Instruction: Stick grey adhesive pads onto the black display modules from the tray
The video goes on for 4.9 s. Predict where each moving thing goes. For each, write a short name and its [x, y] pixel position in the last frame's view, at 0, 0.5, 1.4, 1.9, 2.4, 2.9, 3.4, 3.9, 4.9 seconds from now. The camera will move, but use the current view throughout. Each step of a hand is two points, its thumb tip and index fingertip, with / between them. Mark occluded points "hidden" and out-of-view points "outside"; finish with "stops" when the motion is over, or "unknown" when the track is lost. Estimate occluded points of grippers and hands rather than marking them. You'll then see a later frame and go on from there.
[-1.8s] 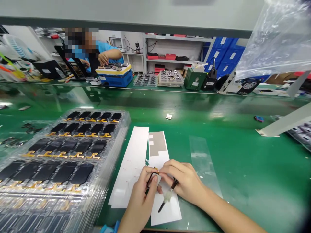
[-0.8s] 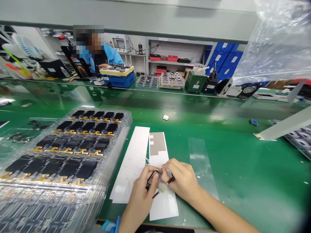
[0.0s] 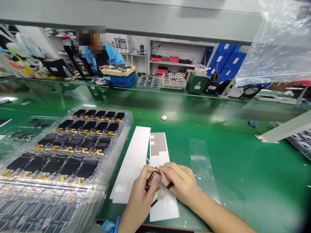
black tweezers with taped handle: [164, 191] [164, 193] [171, 172] [173, 171] [176, 170] [174, 172] [174, 172] [174, 170] [170, 198]
left hand: [159, 173]/[160, 174] [159, 175]/[160, 176] [154, 174]/[155, 178] unknown
right hand: [163, 171]/[159, 169] [164, 172]/[159, 169] [164, 166]/[167, 171] unknown

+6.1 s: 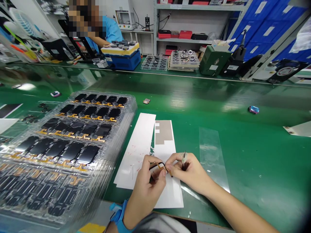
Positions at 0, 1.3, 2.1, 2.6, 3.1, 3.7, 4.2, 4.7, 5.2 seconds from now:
black tweezers with taped handle: [184, 162] [181, 156] [180, 134] [195, 141] [221, 154] [203, 173] [203, 173] [202, 173] [230, 178]
black display module: [158, 170] [160, 168] [161, 156] [167, 158] [159, 155] [160, 164] [161, 164] [161, 164] [163, 168]
grey adhesive pad: hidden hidden hidden hidden [175, 152] [163, 164] [162, 165] [162, 165] [164, 168]
left hand: [163, 168]/[161, 166] [164, 166]/[163, 166] [166, 160]/[172, 150] [170, 160]/[169, 148] [161, 154]/[165, 153] [158, 157]/[164, 160] [158, 156]/[164, 161] [159, 157]/[163, 162] [169, 164]/[165, 168]
right hand: [164, 168]/[167, 173] [167, 158]/[169, 166] [171, 136]/[172, 138] unknown

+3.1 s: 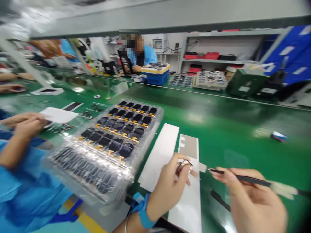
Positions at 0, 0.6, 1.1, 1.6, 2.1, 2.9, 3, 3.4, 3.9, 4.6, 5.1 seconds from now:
black tweezers with taped handle: [258, 182] [235, 197] [234, 197] [234, 197] [270, 215] [254, 220] [253, 219] [258, 221] outside [255, 223] [255, 222]
black display module: [185, 166] [190, 173] [190, 172] [190, 172] [193, 177] [213, 197] [212, 198] [211, 201] [209, 191] [202, 180] [202, 179]
grey adhesive pad: [203, 168] [189, 176] [189, 177] [188, 177] [188, 182] hidden hidden hidden hidden hidden hidden
left hand: [187, 166]/[190, 166] [185, 167]/[190, 173] [185, 167]/[190, 173] [185, 168]/[188, 174] [193, 178]/[189, 181] [207, 203]/[207, 208] [206, 204]/[206, 209] [205, 207]/[208, 212] [203, 195]/[216, 191] [199, 188]/[205, 171] [199, 188]/[205, 170]
right hand: [223, 172]/[228, 172] [209, 184]/[213, 185] [209, 183]/[212, 186] [208, 183]/[212, 185] [234, 196]/[238, 196] [227, 206]/[226, 208] [227, 206]/[226, 208] [231, 207]/[232, 208] [239, 213]/[247, 217] [221, 199]/[226, 202] [220, 199]/[227, 202]

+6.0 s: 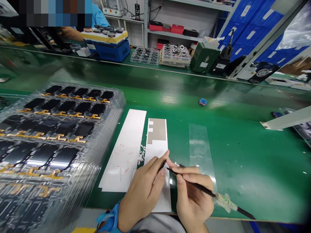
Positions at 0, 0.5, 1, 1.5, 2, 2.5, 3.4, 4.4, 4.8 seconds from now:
black tweezers with taped handle: [208, 192] [207, 191] [210, 189] [180, 160] [181, 97] [189, 147] [159, 190] [172, 162] [172, 161]
black display module: [163, 166] [162, 166] [163, 168] [149, 165] [175, 102] [158, 99] stops
black display module: [64, 158] [64, 158] [64, 158] [64, 158] [64, 158] [96, 161] [141, 165] [143, 171] [142, 168]
left hand: [163, 168]/[170, 150] [165, 169]/[170, 151] [164, 168]/[171, 151] [156, 164]/[154, 141] [47, 168]/[59, 153] [44, 168]/[73, 155] [146, 162]/[147, 166] [147, 169]/[146, 170] [144, 166]/[145, 169]
right hand: [181, 176]/[185, 178] [180, 176]/[183, 178] [184, 175]/[187, 178] [161, 154]/[166, 160] [176, 101]/[180, 102] [175, 143]/[180, 144] [152, 164]/[148, 164] [149, 164]/[151, 170] [146, 165]/[150, 172]

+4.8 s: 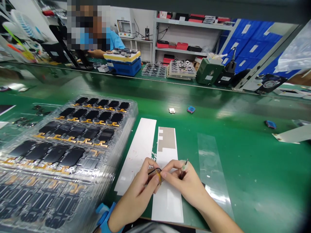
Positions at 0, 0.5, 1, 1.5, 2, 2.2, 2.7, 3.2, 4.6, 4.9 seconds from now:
black tweezers with taped handle: [184, 169] [183, 167] [182, 168] [181, 170] [181, 141] [180, 141] [202, 151] [205, 176] [230, 182] [236, 194]
black display module: [155, 175] [155, 175] [155, 174] [155, 173] [166, 169] [167, 169] [163, 164] [163, 169] [161, 170] [178, 180]
grey adhesive pad: [160, 150] [160, 150] [160, 150] [160, 150] [160, 150] [160, 150] [171, 154] [166, 170] [162, 170] hidden
left hand: [158, 172]/[158, 175] [158, 172]/[158, 174] [157, 170]/[158, 175] [159, 172]/[158, 173] [165, 171]/[170, 164] [165, 171]/[170, 166] [165, 164]/[167, 166] [160, 162]/[165, 165] [169, 169]/[162, 166] [180, 179]/[181, 185]
right hand: [160, 171]/[163, 179] [159, 172]/[164, 179] [158, 173]/[166, 179] [158, 170]/[166, 179] [172, 139]/[172, 145] [168, 141]/[170, 144] [185, 151]/[187, 151] [186, 170]/[188, 171] [204, 172]/[210, 173] [211, 186]/[213, 185]

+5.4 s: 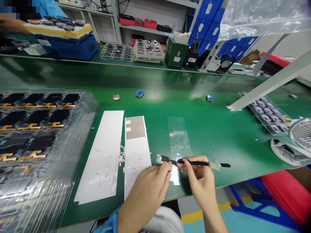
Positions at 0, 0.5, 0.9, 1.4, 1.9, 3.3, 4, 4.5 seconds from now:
black tweezers with taped handle: [202, 163] [202, 162] [214, 166] [184, 174] [176, 170] [175, 170] [176, 157] [154, 154]
black display module: [168, 172] [162, 171] [158, 171] [143, 159] [140, 158] [140, 159] [141, 159] [135, 171]
left hand: [168, 173]/[172, 174] [163, 177]/[173, 165] [162, 171]/[166, 171] [143, 161]/[151, 145] [139, 161]/[145, 141] [141, 162]/[146, 143] [140, 161]/[148, 148] [134, 160]/[153, 168]
right hand: [185, 161]/[187, 161] [185, 159]/[189, 160] [194, 162]/[199, 163] [160, 167]/[163, 170] [155, 164]/[156, 165] [154, 164]/[154, 165] [165, 156]/[165, 157] [138, 170]/[136, 169]

